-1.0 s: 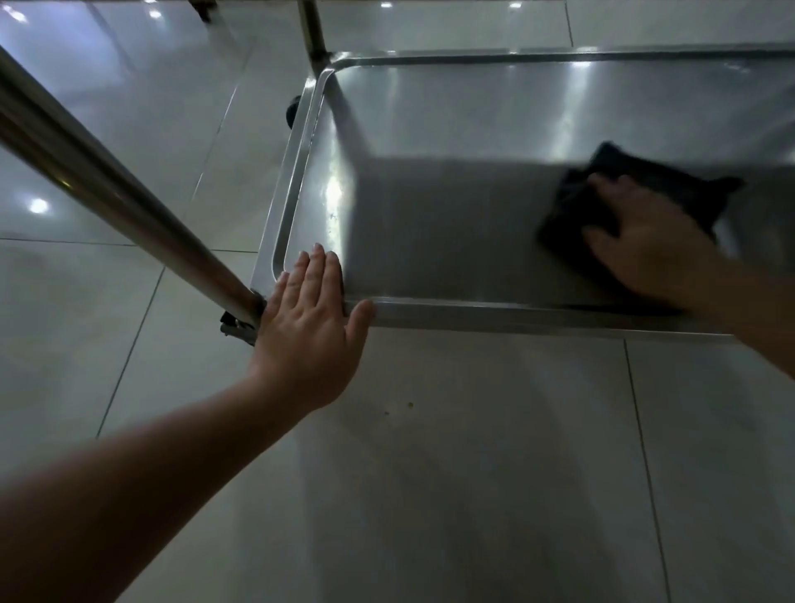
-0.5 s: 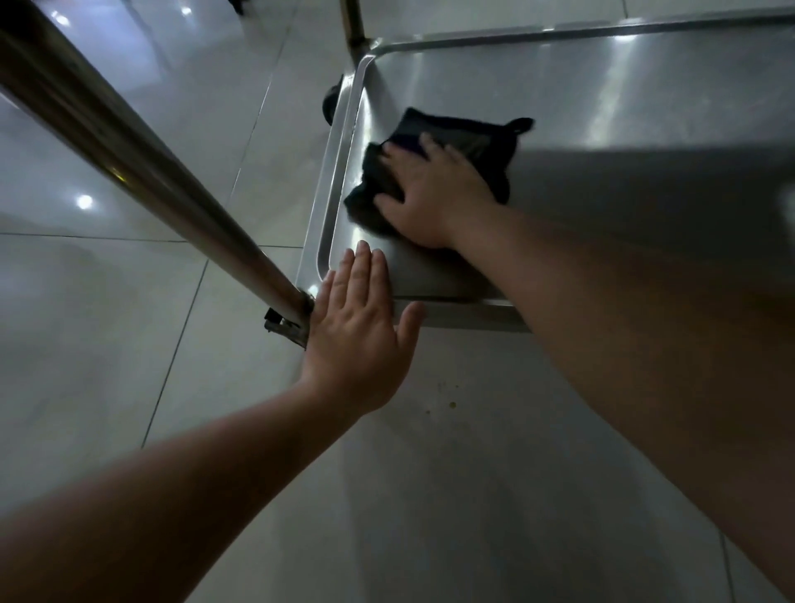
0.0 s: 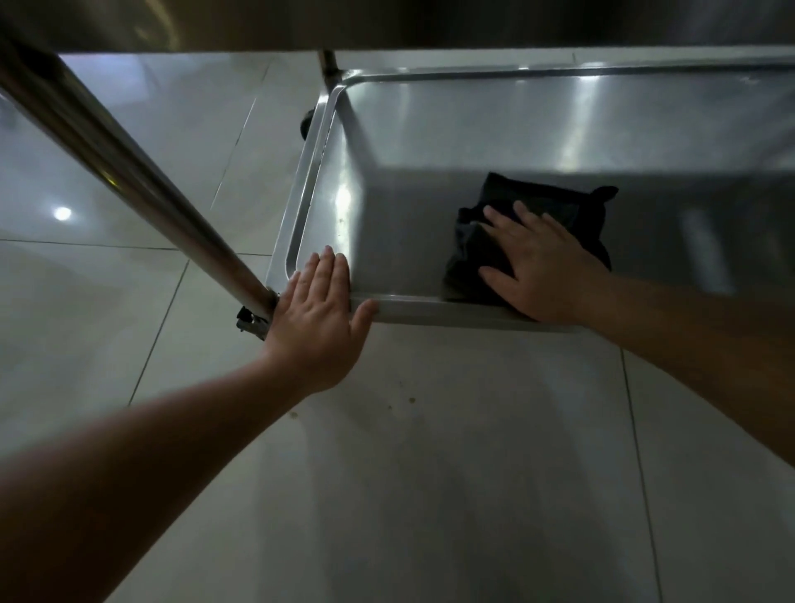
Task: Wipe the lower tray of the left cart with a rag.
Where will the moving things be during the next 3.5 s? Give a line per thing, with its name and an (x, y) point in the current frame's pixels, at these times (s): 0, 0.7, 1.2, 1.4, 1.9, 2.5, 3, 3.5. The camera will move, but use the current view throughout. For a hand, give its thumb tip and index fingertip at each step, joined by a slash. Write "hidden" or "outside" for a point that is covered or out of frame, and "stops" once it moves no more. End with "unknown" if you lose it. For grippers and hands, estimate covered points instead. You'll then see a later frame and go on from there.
black rag: (528, 230) (577, 294) (695, 579) outside hidden hidden hidden hidden
left hand: (370, 296)/(338, 252) (460, 309)/(433, 254) (601, 519)/(524, 434) unknown
right hand: (480, 269)/(477, 223) (550, 346)/(521, 308) (707, 602)/(655, 543) unknown

